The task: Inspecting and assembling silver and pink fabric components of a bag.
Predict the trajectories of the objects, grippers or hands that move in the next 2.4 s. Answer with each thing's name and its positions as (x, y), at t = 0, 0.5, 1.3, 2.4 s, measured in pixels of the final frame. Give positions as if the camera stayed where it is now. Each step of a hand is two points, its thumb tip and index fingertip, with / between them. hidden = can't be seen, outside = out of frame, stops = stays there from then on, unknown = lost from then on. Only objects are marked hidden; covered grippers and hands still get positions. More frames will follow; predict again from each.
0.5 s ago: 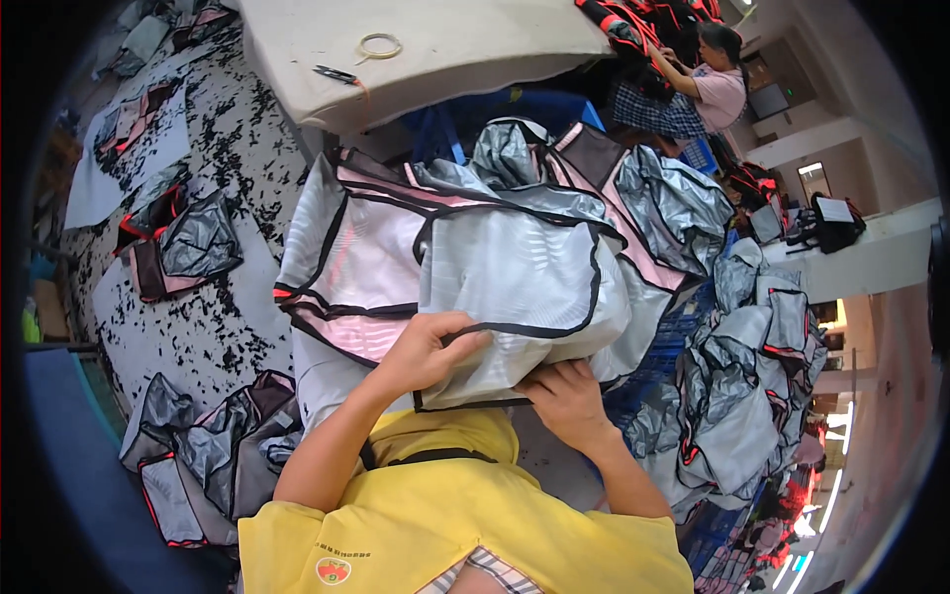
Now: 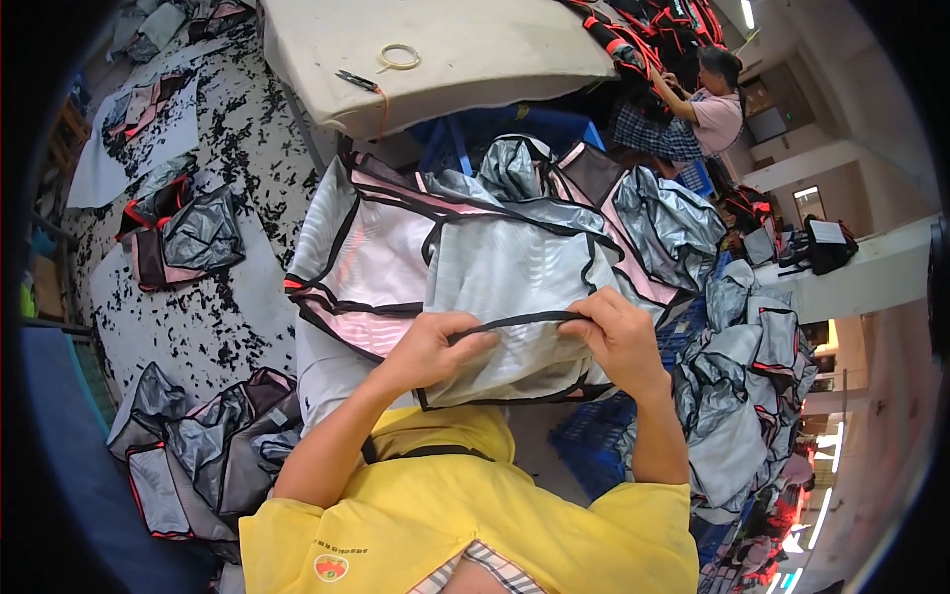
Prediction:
silver and pink fabric bag with black trim: (478, 279) (471, 269) (443, 285) (462, 293)
black thread snips with orange cord: (358, 80) (358, 80) (342, 81) (555, 324)
left hand: (491, 341)/(481, 342) (532, 336)/(526, 321) (534, 363)/(540, 354) (476, 337)/(485, 342)
right hand: (566, 327)/(576, 312) (572, 334)/(580, 316) (355, 95)/(359, 86) (552, 342)/(537, 322)

